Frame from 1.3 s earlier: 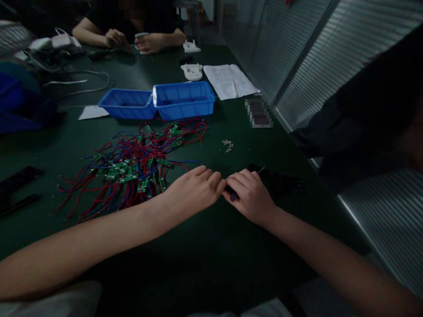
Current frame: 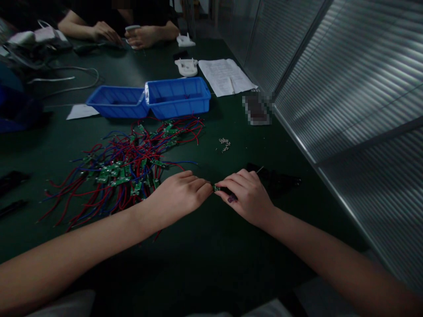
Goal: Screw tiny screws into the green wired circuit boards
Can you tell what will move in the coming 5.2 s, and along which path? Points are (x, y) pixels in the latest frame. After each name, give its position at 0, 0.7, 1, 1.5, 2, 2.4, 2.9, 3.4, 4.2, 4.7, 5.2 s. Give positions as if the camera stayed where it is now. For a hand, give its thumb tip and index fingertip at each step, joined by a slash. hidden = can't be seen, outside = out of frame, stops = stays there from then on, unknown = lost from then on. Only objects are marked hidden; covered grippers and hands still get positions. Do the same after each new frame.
small purple-handled screwdriver: (242, 188) (241, 189) (242, 190) (242, 190) (242, 188) (242, 188) (242, 190) (249, 189) (237, 162) (227, 167) (209, 170)
long black plastic housing: (225, 190) (224, 190) (223, 192) (223, 192) (224, 190) (224, 191) (224, 191) (216, 186) (207, 186) stops
left hand: (205, 194)/(207, 192) (209, 194)/(207, 191) (210, 193)/(207, 192) (205, 198)/(209, 195) (204, 196)/(210, 191) (207, 195)/(212, 193) (209, 194)/(209, 192) (212, 190)/(212, 186) (214, 189)/(212, 185) (213, 188)/(213, 182) (212, 187)/(213, 177)
right hand: (220, 194)/(218, 186) (220, 194)/(217, 187) (221, 194)/(217, 187) (221, 194)/(217, 186) (220, 193)/(217, 185) (221, 193)/(217, 185) (221, 193)/(218, 186) (242, 189)/(244, 199) (238, 146)/(239, 169) (225, 150)/(228, 175) (204, 178)/(197, 180)

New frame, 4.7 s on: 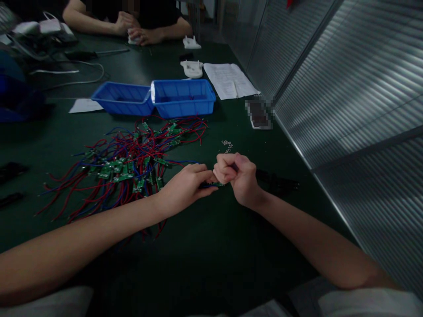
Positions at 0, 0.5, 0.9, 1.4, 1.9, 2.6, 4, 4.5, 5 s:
small purple-handled screwdriver: (233, 168) (217, 170) (236, 171) (227, 173) (231, 170) (228, 173) (238, 171) (230, 172) (230, 171)
right hand: (232, 152)/(233, 176) (213, 178)/(205, 179) (224, 173)/(234, 174) (231, 170)/(226, 164) (230, 164)/(231, 159) (230, 168)/(225, 164) (221, 172)/(236, 169) (227, 166)/(228, 164) (232, 163)/(227, 161)

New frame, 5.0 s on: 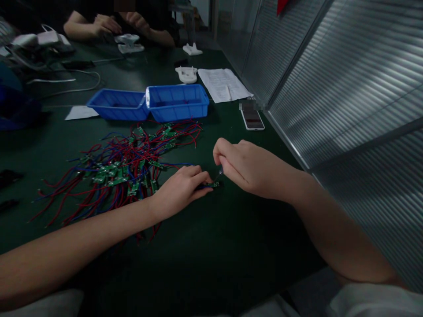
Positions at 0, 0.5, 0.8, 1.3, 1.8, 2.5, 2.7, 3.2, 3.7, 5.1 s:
small purple-handled screwdriver: (221, 170) (223, 170) (225, 169) (228, 167) (227, 165) (228, 163) (226, 165) hidden hidden (223, 173)
right hand: (222, 162)/(218, 160) (225, 166)/(221, 160) (209, 179)/(226, 169) (213, 168)/(228, 165) (217, 167)/(227, 164) (216, 165)/(233, 163) (226, 162)/(223, 156) (215, 168)/(228, 163) (213, 171)/(228, 168) (222, 170)/(225, 164)

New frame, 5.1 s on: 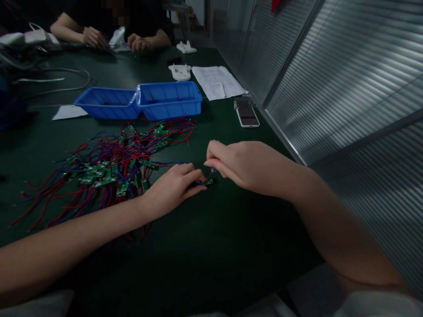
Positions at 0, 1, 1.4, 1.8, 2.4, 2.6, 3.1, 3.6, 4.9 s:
small purple-handled screwdriver: (213, 169) (216, 164) (214, 167) (219, 168) (221, 164) (224, 164) (218, 160) hidden hidden
right hand: (212, 166)/(215, 160) (215, 163)/(213, 157) (212, 164)/(210, 157) (209, 164)/(217, 159) (223, 158)/(220, 152) (213, 165)/(222, 163) (209, 156)/(214, 151) (208, 161)/(207, 153) (203, 169)/(223, 166)

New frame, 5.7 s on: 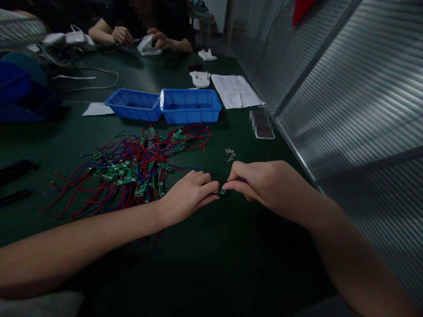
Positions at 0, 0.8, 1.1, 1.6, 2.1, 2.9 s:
small purple-handled screwdriver: (237, 180) (232, 179) (239, 172) (248, 179) (268, 184) (291, 168)
right hand: (230, 185)/(239, 181) (233, 172)/(231, 168) (228, 171)/(245, 172) (233, 178)/(250, 177) (268, 178)/(269, 174) (299, 163)/(300, 165)

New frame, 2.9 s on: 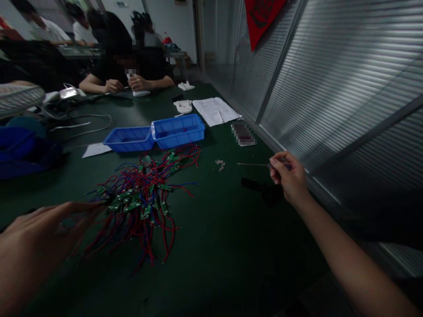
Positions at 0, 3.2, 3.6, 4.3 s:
small purple-handled screwdriver: (268, 165) (259, 183) (253, 185) (246, 193)
long black plastic housing: (256, 186) (246, 185) (239, 189) (230, 199)
right hand: (272, 159)/(273, 161) (246, 191)/(241, 183) (241, 194)/(237, 186) (234, 203)/(227, 198)

